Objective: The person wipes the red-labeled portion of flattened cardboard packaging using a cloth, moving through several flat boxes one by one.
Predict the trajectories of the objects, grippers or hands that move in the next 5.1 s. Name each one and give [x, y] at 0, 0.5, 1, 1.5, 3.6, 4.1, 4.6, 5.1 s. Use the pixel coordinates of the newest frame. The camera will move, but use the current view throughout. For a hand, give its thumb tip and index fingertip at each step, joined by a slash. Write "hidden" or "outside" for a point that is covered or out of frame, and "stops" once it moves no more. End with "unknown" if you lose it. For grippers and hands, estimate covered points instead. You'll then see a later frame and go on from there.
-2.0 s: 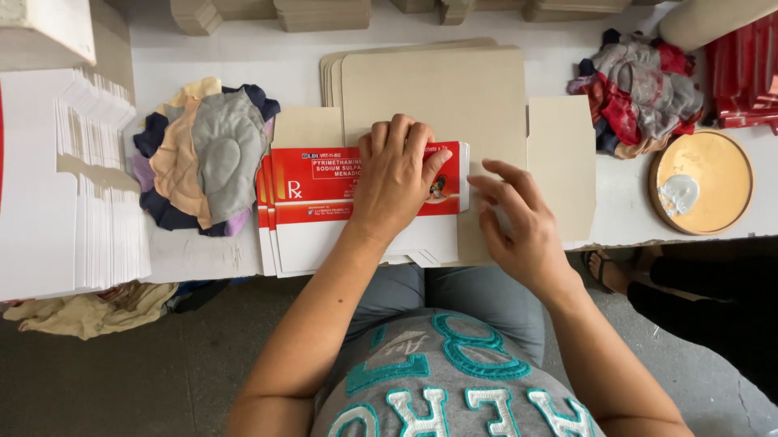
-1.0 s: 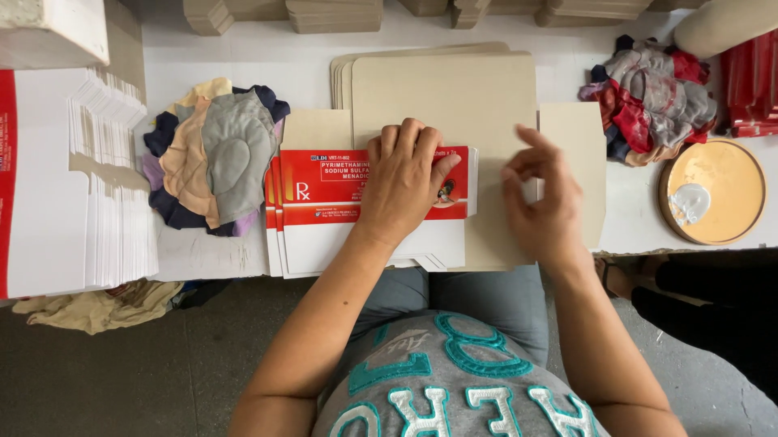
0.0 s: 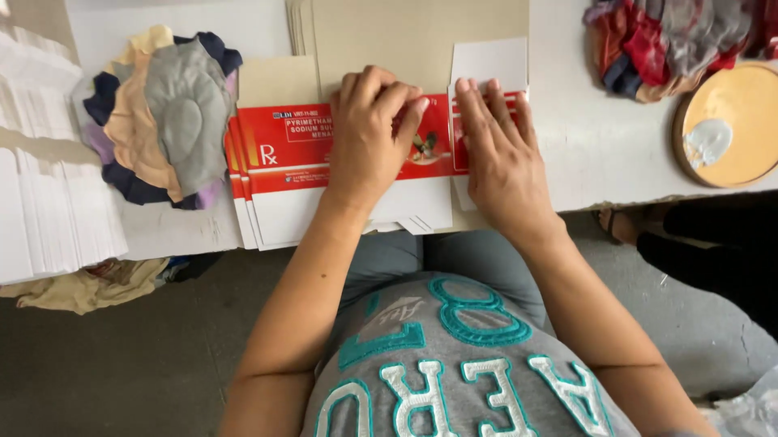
multicolored patchwork cloth: [160, 119] [160, 119] [174, 99] [345, 133] [147, 121] stops
left hand: [425, 105]/[416, 96] [427, 103]/[417, 92] [208, 91]/[165, 50] [373, 134]/[372, 70] [476, 175]/[466, 99] [380, 136]/[366, 86] [218, 95]/[206, 51] [331, 122]/[314, 91]
right hand: [472, 139]/[472, 86] [419, 203]/[481, 78] [474, 148]/[495, 81] [471, 152]/[492, 81] unknown

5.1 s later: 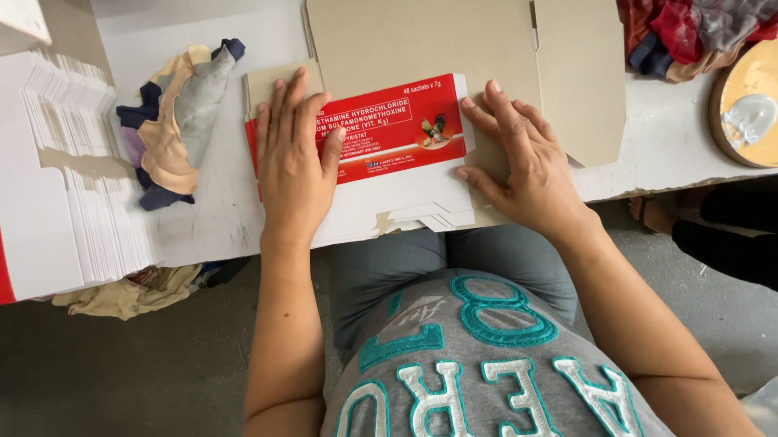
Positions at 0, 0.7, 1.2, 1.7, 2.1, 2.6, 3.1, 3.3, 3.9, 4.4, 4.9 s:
flat red-and-white medicine carton: [416, 109] [418, 122] [413, 120] [416, 120] [415, 119] [418, 121] [398, 123] [397, 124] [393, 115] [391, 117] [391, 122]
left hand: [342, 126]/[326, 97] [432, 110]/[419, 87] [434, 109]/[420, 86] [433, 106]/[418, 88] [432, 106]/[417, 87] [425, 104]/[416, 91] [421, 109]/[418, 91] [423, 111]/[419, 92] [433, 112]/[415, 85] [433, 118]/[414, 89] [435, 121]/[416, 91]
right hand: [458, 173]/[497, 85] [475, 133]/[464, 92] [467, 141]/[456, 96] [472, 195]/[466, 155] [471, 200]/[467, 162] [588, 141]/[625, 85] [502, 138]/[521, 74] [492, 131]/[477, 75] [437, 185]/[469, 71] [436, 200]/[468, 73] [466, 139]/[468, 69]

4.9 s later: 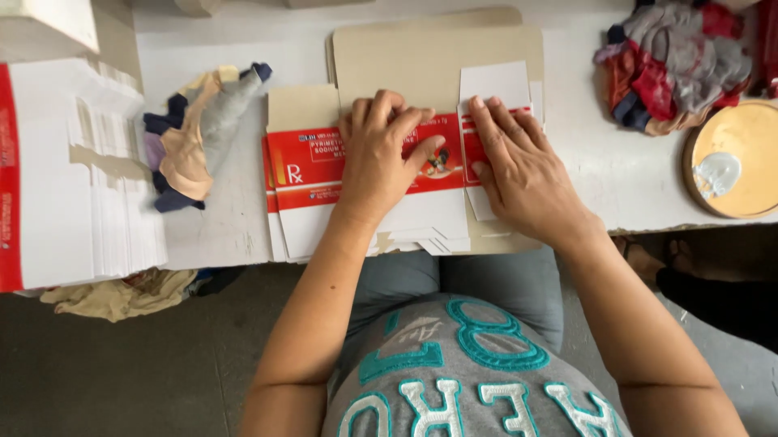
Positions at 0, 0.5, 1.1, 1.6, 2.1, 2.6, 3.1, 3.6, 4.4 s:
multicolored patchwork cloth: [199, 134] [199, 134] [419, 159] [425, 195] [433, 172] [443, 103] [452, 182] [188, 128] [188, 128]
left hand: [444, 144]/[428, 116] [323, 121]/[315, 86] [452, 160]/[448, 107] [459, 215]/[457, 158] [441, 189]/[454, 146] [452, 125]/[440, 111] [448, 196]/[440, 181] [338, 146]/[317, 104] [317, 173]/[262, 128]
right hand: [474, 162]/[479, 100] [479, 164]/[483, 98] [478, 167]/[487, 100] [484, 166]/[490, 101] [482, 167]/[488, 101] [480, 167]/[488, 102] [481, 165]/[491, 100] [440, 212]/[500, 98] [510, 173]/[582, 107]

